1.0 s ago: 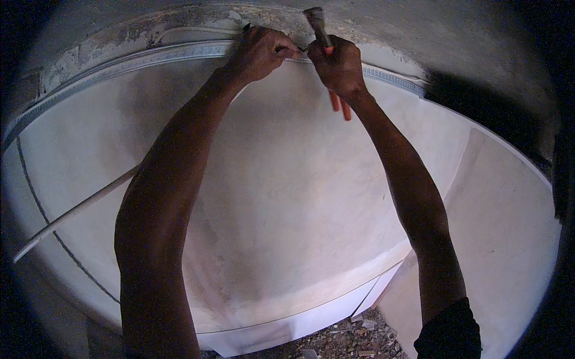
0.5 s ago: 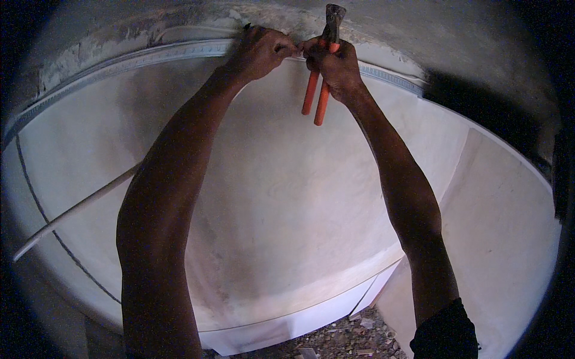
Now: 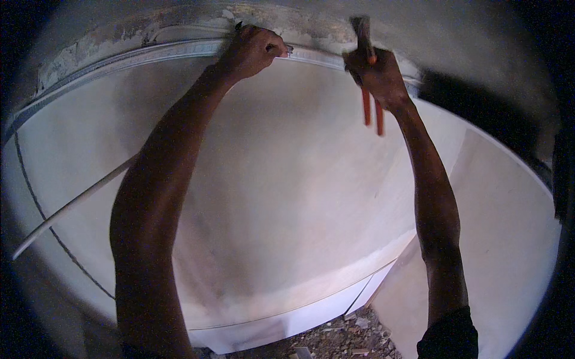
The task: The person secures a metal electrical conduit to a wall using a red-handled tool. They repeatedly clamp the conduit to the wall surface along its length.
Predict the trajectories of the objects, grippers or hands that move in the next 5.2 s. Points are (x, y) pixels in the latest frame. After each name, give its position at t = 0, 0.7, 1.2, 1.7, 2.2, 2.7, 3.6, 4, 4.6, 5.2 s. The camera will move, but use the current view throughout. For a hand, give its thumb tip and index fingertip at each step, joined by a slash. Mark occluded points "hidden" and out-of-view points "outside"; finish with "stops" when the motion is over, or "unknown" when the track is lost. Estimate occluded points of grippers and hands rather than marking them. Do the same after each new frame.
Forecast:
red-handled pincers: (369, 72) (362, 59) (358, 52) stops
right hand: (343, 62)/(349, 73) (342, 57)/(325, 30) (333, 53)/(311, 25) (327, 50)/(304, 24) (327, 49)/(306, 26) (326, 48)/(319, 32) (337, 48)/(319, 24) (327, 46)/(308, 24) (329, 48)/(317, 27) (335, 47)/(325, 30)

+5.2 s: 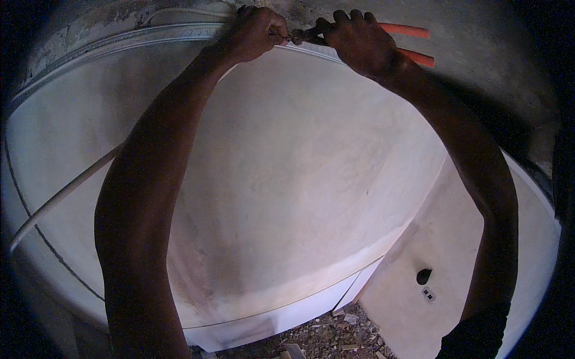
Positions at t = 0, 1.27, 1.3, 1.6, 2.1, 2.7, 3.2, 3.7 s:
red-handled pincers: (361, 39) (362, 56) (361, 54) (359, 46) (358, 44) (356, 63) (319, 97) (288, 123)
left hand: (286, 41)/(285, 37) (286, 37)/(288, 36) (287, 37)/(288, 36) (283, 35)/(285, 34) (282, 34)/(284, 32) (287, 37)/(288, 34) (281, 39)/(280, 33) (272, 37)/(268, 30)
right hand: (337, 38)/(328, 19) (337, 48)/(331, 20) (337, 47)/(330, 19) (331, 41)/(321, 14) (332, 38)/(319, 15) (327, 56)/(329, 46) (290, 82)/(290, 80) (270, 90)/(268, 95)

